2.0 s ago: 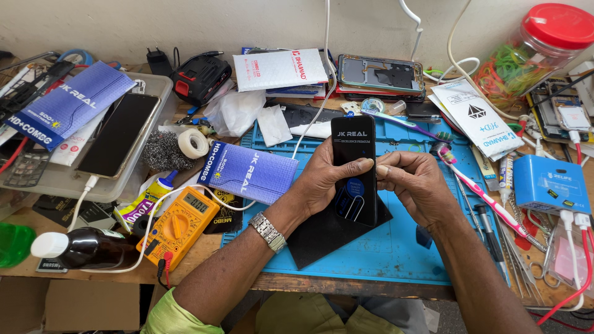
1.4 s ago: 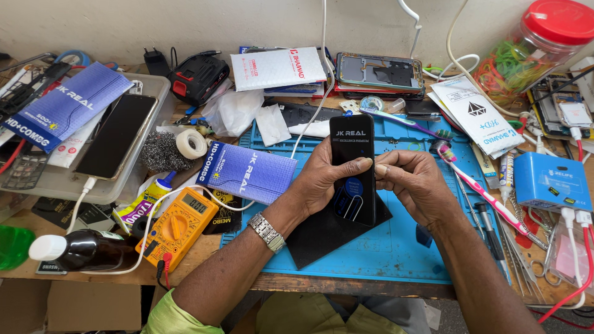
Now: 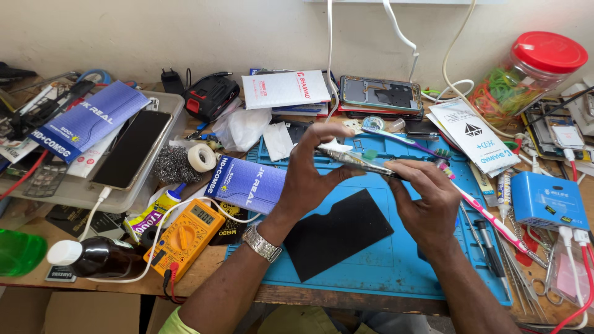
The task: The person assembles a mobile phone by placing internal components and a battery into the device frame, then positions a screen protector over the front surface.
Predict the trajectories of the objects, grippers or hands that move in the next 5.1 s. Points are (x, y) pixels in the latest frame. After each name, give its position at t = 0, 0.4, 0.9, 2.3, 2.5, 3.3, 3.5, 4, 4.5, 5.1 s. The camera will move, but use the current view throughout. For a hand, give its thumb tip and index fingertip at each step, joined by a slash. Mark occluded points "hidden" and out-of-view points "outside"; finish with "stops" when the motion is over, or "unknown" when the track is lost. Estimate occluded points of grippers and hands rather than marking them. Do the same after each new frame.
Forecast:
black smartphone with JK REAL screen film: (360, 161) (382, 161) (385, 190) (386, 211) stops
left hand: (361, 170)/(347, 137) (362, 179)/(361, 170) (367, 185)/(360, 174) (369, 199)/(363, 191) stops
right hand: (386, 176)/(389, 164) (403, 173)/(400, 164) (396, 202)/(392, 183) (386, 194)/(390, 198) stops

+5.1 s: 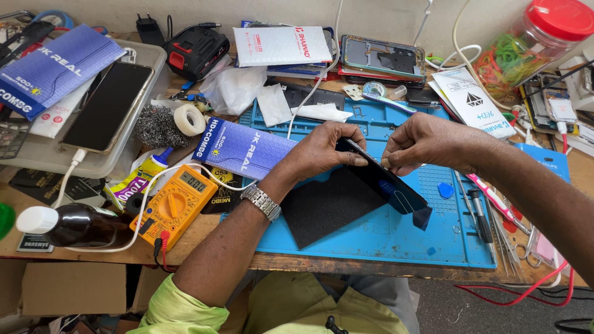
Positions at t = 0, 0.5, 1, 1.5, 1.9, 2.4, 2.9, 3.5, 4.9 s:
black smartphone with JK REAL screen film: (381, 179) (382, 179) (381, 180) (383, 179) (386, 147) (382, 119) (380, 128) (379, 136) (356, 154)
left hand: (367, 167)/(361, 158) (368, 167)/(362, 159) (368, 168)/(361, 159) (366, 167)/(360, 159) (365, 143)/(351, 87) (361, 129)/(363, 105) (365, 136)/(367, 124) (363, 136)/(367, 120) (340, 110)/(347, 100)
right hand: (386, 162)/(387, 164) (386, 163)/(388, 166) (384, 165)/(388, 167) (391, 167)/(389, 161) (402, 171)/(406, 154) (391, 143)/(393, 128) (382, 150)/(384, 131) (386, 154)/(384, 140) (365, 163)/(354, 151)

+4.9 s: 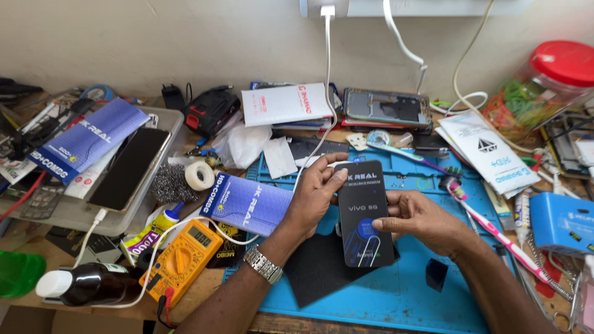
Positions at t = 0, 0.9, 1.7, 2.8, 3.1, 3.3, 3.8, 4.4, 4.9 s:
black smartphone with JK REAL screen film: (364, 213) (359, 237) (362, 236) (361, 239) (362, 238) (359, 236) (362, 235) (375, 211) (369, 214)
blue JK REAL HD+COMBO packet: (251, 204) (275, 219) (309, 102) (328, 106) stops
long white charging cable: (251, 240) (251, 240) (251, 240) (274, 233) (272, 232) (204, 114) (229, 129) stops
left hand: (344, 171)/(352, 160) (269, 248)/(297, 183) (287, 135)/(309, 86) (280, 221)/(279, 205) (270, 221)/(275, 204) (211, 118)/(209, 114) (300, 151)/(294, 139) (362, 192)/(366, 179) (355, 190)/(359, 185)
right hand: (374, 223)/(363, 208) (366, 213)/(364, 192) (373, 215)/(366, 191) (370, 217)/(364, 193) (369, 214)/(364, 194) (367, 212)/(364, 191) (376, 215)/(367, 190) (420, 181)/(422, 157) (447, 284)/(439, 269)

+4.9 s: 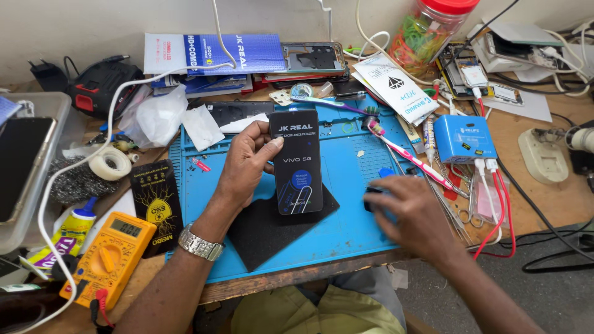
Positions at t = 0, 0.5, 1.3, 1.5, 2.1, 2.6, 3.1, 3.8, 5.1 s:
black smartphone with JK REAL screen film: (297, 161) (294, 154) (302, 142) (303, 143) (303, 144) (301, 143) (300, 148) stops
left hand: (280, 140)/(284, 135) (273, 132)/(279, 127) (285, 148)/(289, 140) (285, 148)/(290, 139) (285, 147)/(289, 140) (284, 146)/(289, 140) (282, 142)/(286, 145) stops
right hand: (373, 210)/(365, 198) (309, 153)/(305, 134) (315, 149)/(309, 130) (315, 147)/(308, 130) (316, 148)/(310, 121) (316, 145)/(310, 120) (314, 146)/(307, 126) stops

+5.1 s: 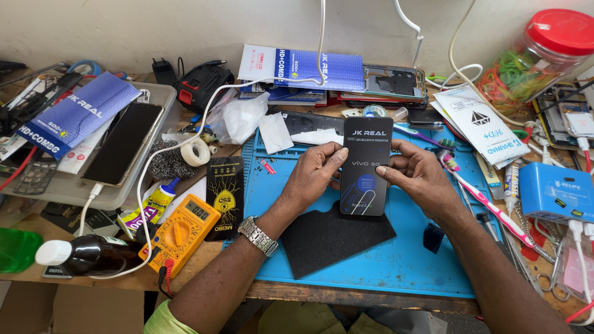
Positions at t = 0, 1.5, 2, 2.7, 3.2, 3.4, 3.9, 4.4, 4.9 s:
black smartphone with JK REAL screen film: (366, 166) (370, 161) (373, 156) (370, 162) (368, 163) stops
left hand: (345, 151)/(351, 165) (348, 154)/(347, 149) (351, 163)/(352, 154) (353, 164)/(360, 153) (354, 164)/(357, 155) (354, 163)/(358, 154) (354, 164)/(356, 155) stops
right hand: (380, 171)/(377, 145) (380, 171)/(380, 141) (383, 167)/(386, 136) (380, 172)/(380, 142) (380, 173)/(381, 142) (380, 173)/(380, 142) (381, 170)/(379, 143) (383, 165)/(377, 143) (388, 158)/(376, 145)

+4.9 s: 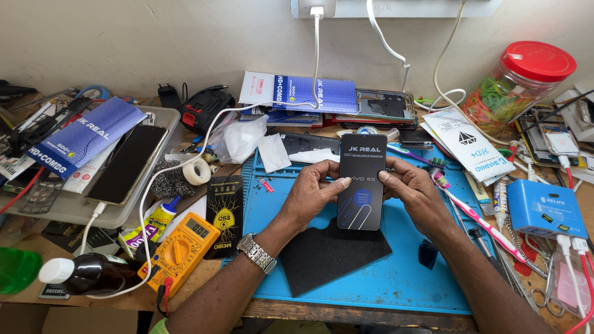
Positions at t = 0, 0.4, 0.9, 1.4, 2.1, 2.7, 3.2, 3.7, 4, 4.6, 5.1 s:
black smartphone with JK REAL screen film: (361, 182) (361, 182) (362, 182) (361, 182) (361, 182) (361, 182) (360, 183) (359, 184) (359, 185) (358, 183) (345, 202)
left hand: (347, 180)/(350, 175) (347, 178)/(350, 176) (338, 168)/(350, 176) (345, 173)/(350, 174) (345, 174)/(350, 174) (345, 173)/(350, 175) (344, 174)/(348, 167) (344, 174)/(347, 170) (345, 174)/(347, 170) (345, 171)/(344, 168) (331, 161)/(328, 163)
right hand: (382, 175)/(371, 163) (383, 172)/(369, 164) (384, 172)/(369, 164) (384, 173)/(369, 164) (382, 173)/(370, 163) (380, 176)/(371, 162) (378, 178)/(370, 163) (377, 179)/(368, 163) (374, 181)/(368, 162) (372, 190)/(371, 168) (360, 205)/(355, 184)

